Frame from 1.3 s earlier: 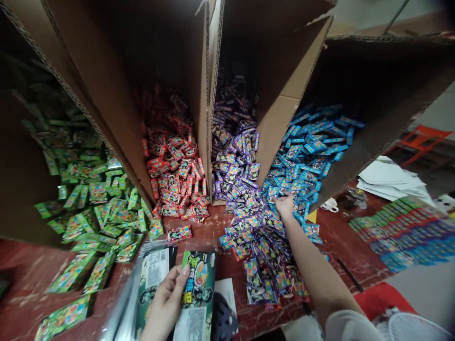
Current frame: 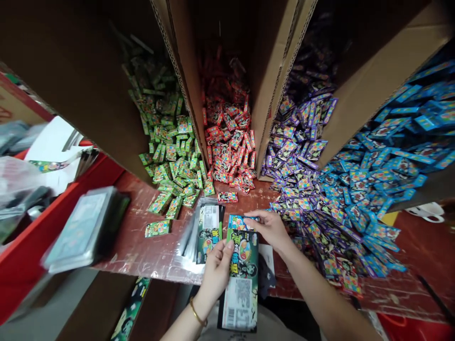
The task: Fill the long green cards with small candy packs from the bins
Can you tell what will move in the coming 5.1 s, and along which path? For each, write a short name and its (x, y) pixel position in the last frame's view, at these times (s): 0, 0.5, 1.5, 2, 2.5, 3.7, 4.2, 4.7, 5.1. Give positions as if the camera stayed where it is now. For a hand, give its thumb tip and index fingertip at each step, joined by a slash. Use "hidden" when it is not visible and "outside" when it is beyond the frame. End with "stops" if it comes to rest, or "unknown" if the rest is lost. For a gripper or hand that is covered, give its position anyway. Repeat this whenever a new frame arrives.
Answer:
long green card in clear sleeve: (240, 281) (236, 294) (242, 300) (241, 296) (239, 295) (218, 244) (195, 237) (210, 231) (210, 231)
dark round slotted plastic piece: (264, 275) (264, 275) (264, 275) (264, 275) (264, 275) (264, 275) (253, 266) (261, 229) (254, 223)
white label sheet: (267, 260) (267, 260) (267, 260) (267, 260) (267, 260) (267, 260) (267, 260) (255, 262) (257, 259)
left hand: (234, 244)/(239, 246) (231, 255)/(229, 240) (239, 250)/(240, 247) (245, 251)/(241, 242) (240, 252)/(227, 243) (214, 209)/(208, 202) (195, 213)/(184, 204) (247, 281)/(250, 240) (246, 255)/(242, 251)
right hand: (246, 222)/(244, 218) (247, 246)/(242, 241) (253, 247)/(251, 248) (254, 250)/(251, 246) (253, 249)/(249, 244) (226, 281)/(234, 246) (246, 271)/(248, 249) (259, 236)/(261, 218) (261, 242)/(259, 230)

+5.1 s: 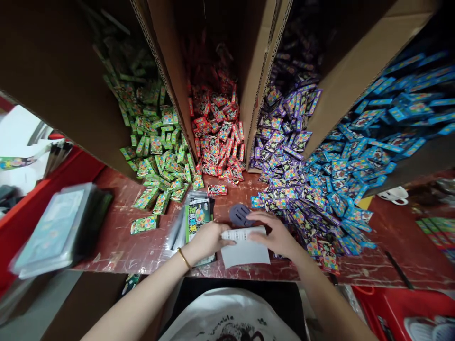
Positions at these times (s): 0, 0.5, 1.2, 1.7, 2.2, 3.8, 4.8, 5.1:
long green card in clear sleeve: (199, 224) (199, 224) (199, 224) (199, 224) (199, 224) (197, 228) (221, 285) (220, 283)
dark round slotted plastic piece: (240, 215) (240, 215) (240, 215) (242, 215) (250, 242) (249, 256) stops
white label sheet: (245, 247) (250, 256) (251, 252) (243, 255) (249, 273) stops
left hand: (234, 244)/(231, 241) (240, 229)/(234, 241) (236, 227)/(226, 239) (231, 233)/(230, 235) (232, 233)/(229, 232) (193, 230)/(180, 219) (236, 244)/(232, 233) (243, 246)/(231, 230)
right hand: (248, 231)/(246, 220) (256, 226)/(256, 232) (260, 225)/(262, 236) (249, 225)/(250, 221) (254, 249)/(246, 228) (202, 239)/(217, 211) (246, 223)/(250, 200) (248, 230)/(250, 207)

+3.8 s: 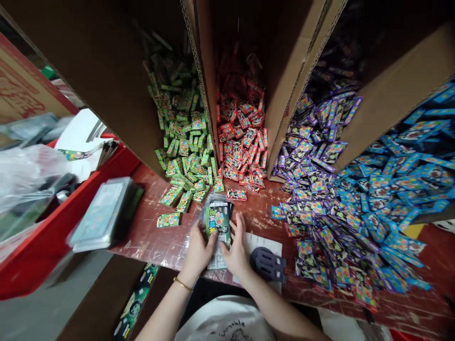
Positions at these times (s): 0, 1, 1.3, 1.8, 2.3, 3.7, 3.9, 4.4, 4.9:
long green card in clear sleeve: (218, 229) (246, 293) (245, 290) (242, 289) (241, 242) (252, 297) (252, 298) (254, 295) (258, 298)
left hand: (213, 231)/(201, 218) (259, 253)/(255, 240) (266, 256)/(254, 237) (264, 254)/(252, 231) (224, 208)/(215, 197) (251, 249)/(241, 241) (252, 254)/(250, 250) (257, 247)/(254, 248) (255, 238)/(258, 246)
right hand: (221, 241)/(238, 215) (273, 233)/(277, 210) (273, 240)/(276, 216) (260, 240)/(257, 223) (270, 267)/(272, 232) (268, 253)/(284, 235) (263, 252)/(273, 231) (269, 246)/(271, 230) (264, 238)/(266, 242)

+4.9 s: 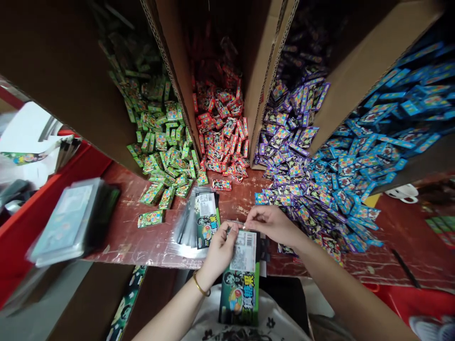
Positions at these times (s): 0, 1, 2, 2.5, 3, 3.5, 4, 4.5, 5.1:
long green card in clear sleeve: (240, 279) (430, 225) hidden hidden hidden hidden hidden hidden hidden
long green card in clear sleeve: (206, 218) (206, 218) (206, 218) (206, 218) (215, 230) (236, 251) (232, 235) (239, 220) (228, 225)
right hand: (245, 224)/(248, 227) (419, 246)/(412, 214) (320, 223)/(315, 217) (184, 198)/(204, 197) (222, 216)/(221, 215) (252, 217)/(258, 226) (253, 213)/(256, 198) (245, 232)/(253, 237) (241, 235)/(235, 221)

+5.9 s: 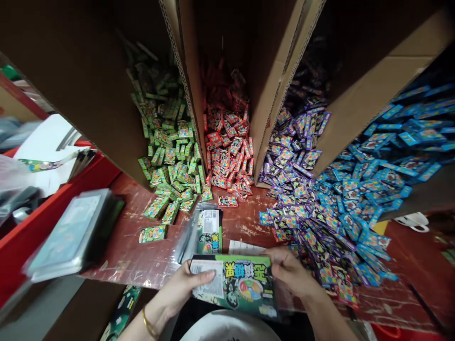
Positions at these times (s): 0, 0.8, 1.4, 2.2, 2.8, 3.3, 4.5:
long green card in clear sleeve: (233, 283) (175, 235) (223, 235) (233, 241) (202, 273) (206, 261) (237, 268)
green candy pack: hidden (235, 210) (272, 220) (273, 233) hidden hidden hidden
red candy pack: (227, 201) (227, 201) (227, 201) (227, 201) (227, 201) (238, 207) (248, 216)
left hand: (210, 269)/(215, 263) (163, 240)/(161, 235) (211, 236)/(209, 234) (219, 236)/(217, 236) (209, 253)/(204, 239) (204, 234)/(210, 240) (241, 234)/(247, 236)
right hand: (266, 254)/(263, 265) (236, 217)/(239, 201) (272, 219)/(274, 207) (267, 223)/(269, 220) (228, 230)/(227, 232) (231, 206)/(234, 201) (262, 220)/(262, 217)

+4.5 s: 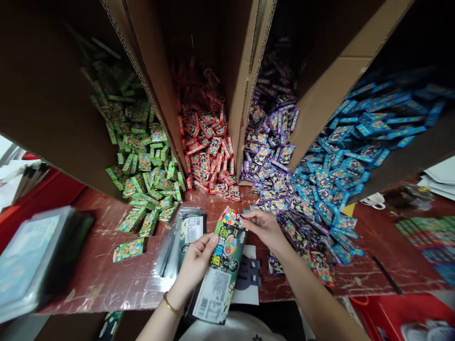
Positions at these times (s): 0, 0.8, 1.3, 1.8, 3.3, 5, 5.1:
long green card in clear sleeve: (220, 273) (225, 268) (222, 268) (228, 277) (234, 287) hidden (230, 258)
purple candy pack: hidden (255, 185) (256, 213) (251, 204) (239, 228) hidden hidden
left hand: (222, 238)/(229, 239) (224, 237)/(228, 235) (221, 238)/(225, 238) (228, 247)/(231, 242) (233, 250)/(238, 250) unknown
right hand: (243, 221)/(243, 217) (254, 184)/(254, 177) (259, 214)/(263, 209) (251, 208)/(256, 192) (248, 227)/(244, 222) (301, 182)/(304, 180) (307, 182)/(311, 179)

